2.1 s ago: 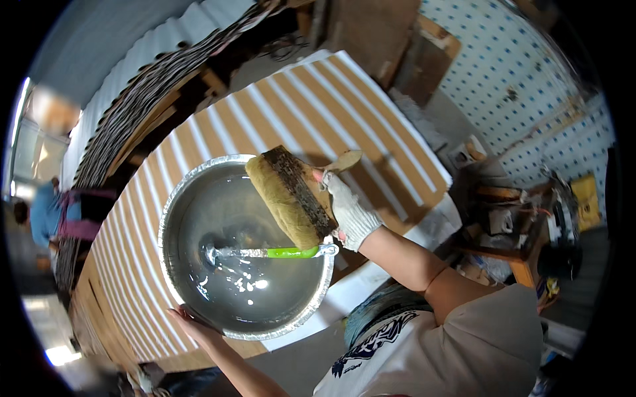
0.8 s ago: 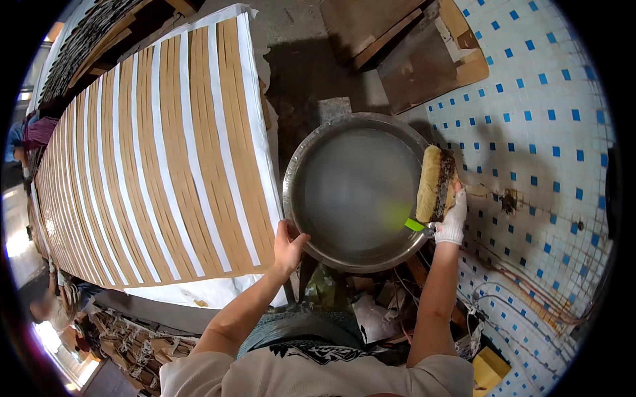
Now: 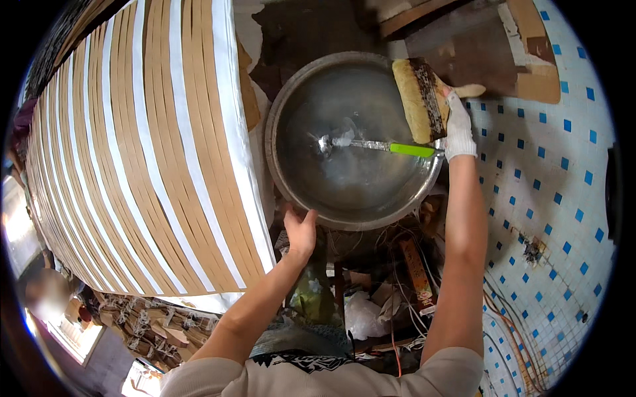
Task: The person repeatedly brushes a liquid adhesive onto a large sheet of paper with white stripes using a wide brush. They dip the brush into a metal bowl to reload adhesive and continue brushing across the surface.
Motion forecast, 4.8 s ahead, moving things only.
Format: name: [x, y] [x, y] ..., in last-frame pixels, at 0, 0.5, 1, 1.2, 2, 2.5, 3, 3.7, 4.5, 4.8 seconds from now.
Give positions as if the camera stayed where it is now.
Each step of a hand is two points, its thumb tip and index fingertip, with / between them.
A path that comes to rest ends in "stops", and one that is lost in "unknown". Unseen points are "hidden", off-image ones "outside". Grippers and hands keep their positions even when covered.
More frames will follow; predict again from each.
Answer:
wide wooden brush: [425, 99] [431, 159] [353, 182] [374, 175] [417, 164] [46, 227] [47, 237] [52, 255] [41, 205] [30, 153]
left hand: [313, 206]/[304, 198] [316, 248]/[311, 237] [271, 299]/[277, 293] [256, 308]/[262, 303] [217, 323]/[214, 322] [179, 345]/[182, 352] [154, 353]/[162, 356] [90, 295]/[84, 289] [84, 269]/[80, 265] [86, 273]/[83, 269]
right hand: [449, 92]/[436, 88] [430, 169]/[430, 152] [359, 187]/[360, 173] [390, 170]/[391, 174] [425, 181]/[423, 190] [44, 228]/[51, 238] [42, 236]/[46, 237] [50, 259]/[46, 246] [43, 210]/[41, 205] [31, 157]/[30, 150]

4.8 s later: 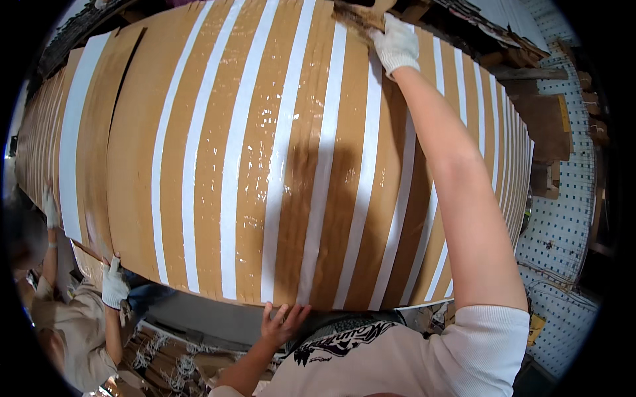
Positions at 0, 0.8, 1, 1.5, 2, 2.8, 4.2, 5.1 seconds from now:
wide wooden brush: [360, 19] [321, 235] [318, 307] [356, 300] [391, 168] [404, 181] [436, 67] [413, 300]
left hand: [299, 315]/[307, 307] [298, 313]/[312, 296] [296, 319]/[309, 303] [301, 297]/[271, 290] [315, 296]/[266, 288] [312, 301]/[267, 293] [318, 307]/[264, 298] [316, 293]/[262, 283]
right hand: [368, 31]/[379, 23] [346, 251]/[341, 238] [335, 301]/[329, 289] [375, 296]/[369, 288] [400, 183]/[412, 168] [420, 179]/[418, 165] [445, 80]/[453, 74] [428, 292]/[424, 282]

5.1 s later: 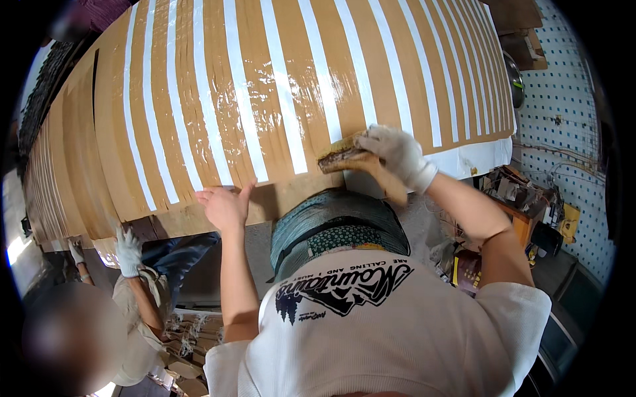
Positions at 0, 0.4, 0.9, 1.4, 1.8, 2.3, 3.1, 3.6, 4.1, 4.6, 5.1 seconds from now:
wide wooden brush: [354, 160] [347, 158] outside outside outside outside outside [227, 142] [192, 133] [211, 168] [269, 164]
left hand: [255, 185]/[205, 189] [255, 182]/[204, 189] [258, 193]/[209, 195] [258, 196]/[210, 201] [256, 206]/[221, 202] [268, 197]/[224, 203] [267, 194]/[220, 200] [265, 186]/[215, 192] [262, 184]/[215, 187] [227, 207]/[211, 191] [225, 198]/[209, 190]
right hand: [371, 147]/[357, 134] [368, 150]/[359, 140] outside outside outside outside outside [247, 113]/[227, 114] [213, 115]/[196, 112] [227, 156]/[216, 146] [296, 151]/[276, 145]

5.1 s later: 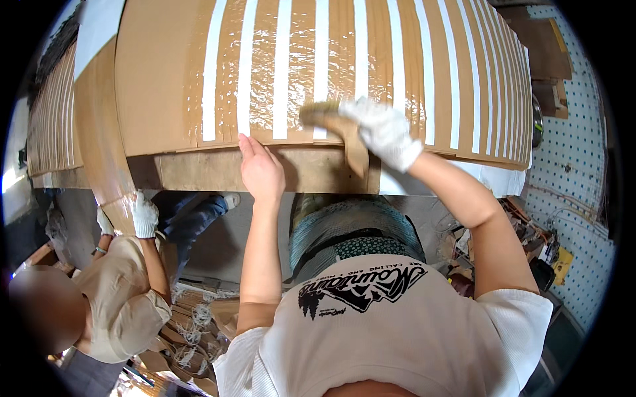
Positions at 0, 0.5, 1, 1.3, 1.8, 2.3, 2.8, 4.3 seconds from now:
wide wooden brush: [333, 121] [344, 104] outside outside outside [406, 98] [396, 103] [436, 85]
left hand: [265, 150]/[249, 138] [301, 144]/[246, 138] [297, 163]/[247, 146] [298, 167]/[248, 150] [291, 156]/[243, 145] [289, 147]/[239, 143] [361, 172]/[375, 144] [351, 173]/[375, 144]
right hand: [364, 116]/[346, 104] [366, 100]/[361, 94] outside outside outside [423, 103]/[416, 94] [415, 97]/[408, 81] [451, 90]/[451, 84]

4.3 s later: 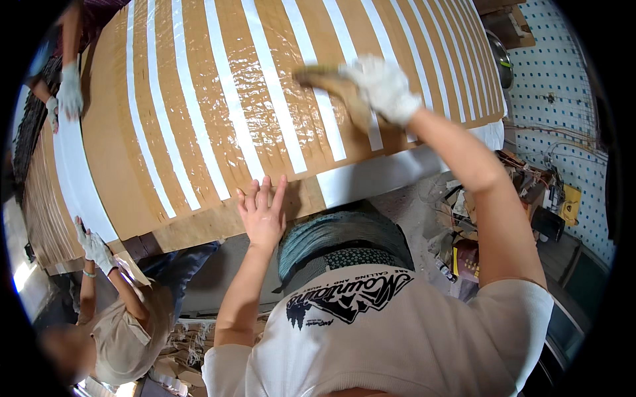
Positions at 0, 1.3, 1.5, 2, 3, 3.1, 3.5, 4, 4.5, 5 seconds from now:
wide wooden brush: [331, 83] outside outside [327, 52] [355, 105] [357, 144] outside outside outside outside
left hand: [277, 209]/[285, 178] [312, 209]/[321, 184] [314, 201]/[320, 184] [309, 207]/[320, 173] [299, 190]/[281, 168] [296, 178]/[262, 178] [315, 177]/[270, 182] [270, 190]/[264, 194] [286, 184]/[278, 194] [321, 183]/[275, 181]
right hand: [352, 81]/[350, 74] outside outside [345, 44]/[333, 35] [376, 101]/[365, 88] [374, 124]/[364, 116] outside outside outside outside

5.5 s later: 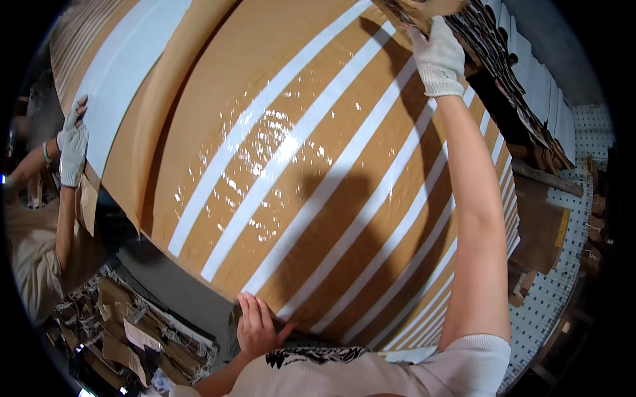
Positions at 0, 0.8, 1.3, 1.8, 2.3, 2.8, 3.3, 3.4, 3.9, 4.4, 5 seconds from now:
wide wooden brush: [412, 10] [345, 224] [346, 293] [333, 293] [258, 305] [346, 305] [425, 312] stops
left hand: [292, 324]/[258, 300] [255, 309]/[255, 291] [243, 290]/[245, 275] [215, 276]/[218, 257] [194, 272]/[199, 253] [197, 269]/[195, 249] [375, 353]/[389, 346] [382, 345]/[391, 333] [374, 334]/[382, 318] [379, 331]/[383, 316] [382, 332]/[384, 318]
right hand: [409, 29]/[425, 21] [369, 250]/[370, 239] [366, 313]/[370, 309] [348, 326]/[354, 314] [278, 322]/[272, 311] [348, 330]/[358, 314] [426, 323]/[440, 314] [422, 320]/[439, 310] [413, 331]/[425, 318] [425, 335]/[434, 325] [432, 314]/[439, 305]

